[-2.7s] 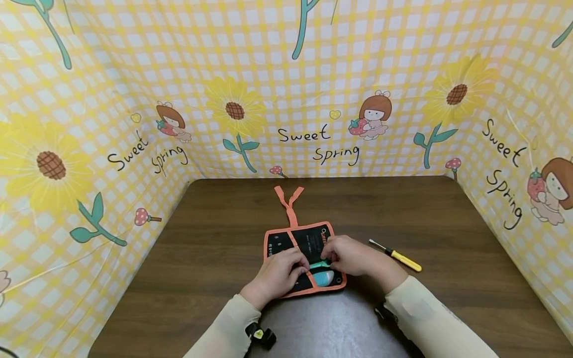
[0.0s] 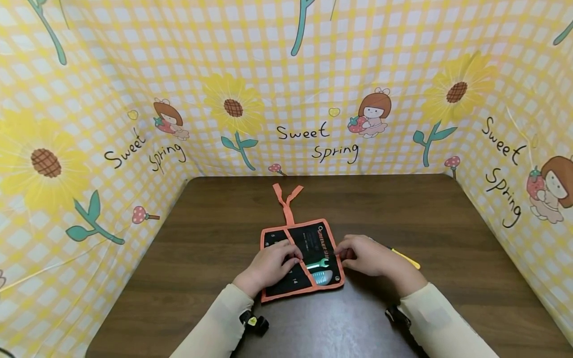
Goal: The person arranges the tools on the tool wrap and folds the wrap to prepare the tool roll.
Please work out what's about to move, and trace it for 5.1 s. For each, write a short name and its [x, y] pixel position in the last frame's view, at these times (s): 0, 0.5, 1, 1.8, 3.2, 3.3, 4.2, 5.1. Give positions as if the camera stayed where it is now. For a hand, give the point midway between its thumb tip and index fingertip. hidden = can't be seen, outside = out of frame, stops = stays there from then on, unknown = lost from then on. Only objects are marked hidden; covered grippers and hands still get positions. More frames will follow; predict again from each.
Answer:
yellow-handled screwdriver: [404, 258] [404, 258] [404, 258] [404, 258] [394, 252] [394, 252] [393, 252] [383, 243]
right hand: [329, 258] [339, 250] [353, 245] [374, 243] [390, 258] [391, 259] [390, 256] [380, 250]

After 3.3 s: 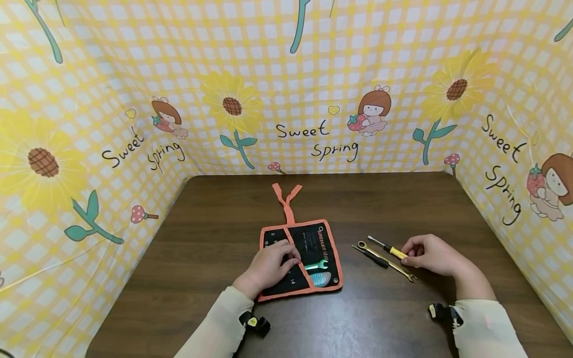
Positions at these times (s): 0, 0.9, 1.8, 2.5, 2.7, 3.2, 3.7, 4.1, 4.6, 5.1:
yellow-handled screwdriver: [395, 252] [394, 251] [384, 243] [374, 239] [371, 237] [360, 237] [351, 238] [347, 240] [341, 242] [338, 242]
right hand: [391, 257] [390, 255] [380, 248] [369, 244] [365, 242] [355, 240] [345, 241] [340, 242] [335, 244] [331, 244]

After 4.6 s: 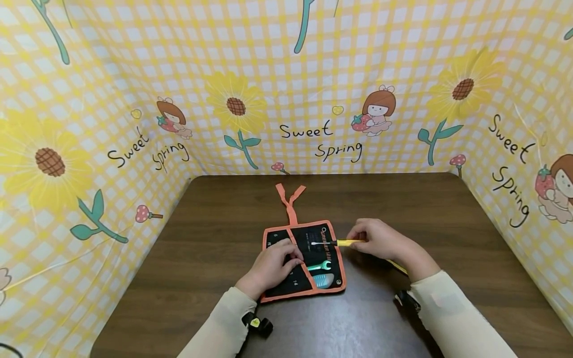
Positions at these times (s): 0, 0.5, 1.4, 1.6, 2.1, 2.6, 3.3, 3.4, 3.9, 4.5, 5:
yellow-handled screwdriver: [345, 243] [341, 244] [331, 250] [329, 252] [323, 254] [318, 255] [317, 254] [318, 255] [314, 256] stops
right hand: [338, 245] [334, 245] [323, 249] [321, 250] [316, 253] [312, 254] [322, 251] [322, 251] [317, 253] [312, 256] [310, 258]

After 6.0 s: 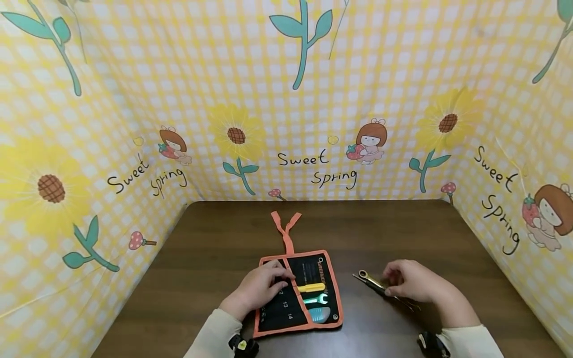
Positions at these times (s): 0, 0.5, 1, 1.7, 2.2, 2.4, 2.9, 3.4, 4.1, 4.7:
gold ratchet wrench: [381, 286] [381, 286] [384, 288] [388, 287] [391, 284] [391, 281] [393, 271] [392, 268] [389, 266] [375, 261]
right hand: [373, 286] [378, 291] [375, 285] [379, 288] [384, 284] [384, 281] [380, 270] [379, 268] [377, 266] [365, 261]

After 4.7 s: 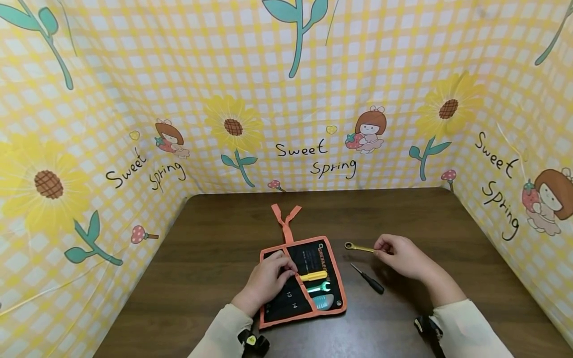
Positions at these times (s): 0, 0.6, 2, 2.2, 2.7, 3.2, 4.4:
gold ratchet wrench: [374, 251] [355, 248] [326, 259] [324, 260] [325, 263] [322, 265] [319, 272]
right hand: [364, 251] [345, 247] [317, 258] [316, 259] [316, 261] [313, 262] [310, 269]

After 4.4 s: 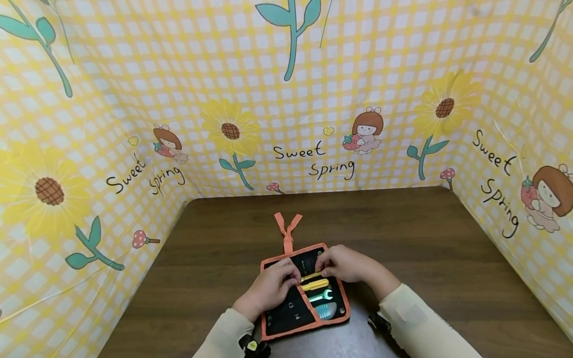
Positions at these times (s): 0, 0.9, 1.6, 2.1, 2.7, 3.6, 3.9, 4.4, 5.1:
right hand: [310, 271] [310, 273] [312, 270] [309, 273] [306, 275] [327, 270] [327, 267] [321, 267] [319, 265]

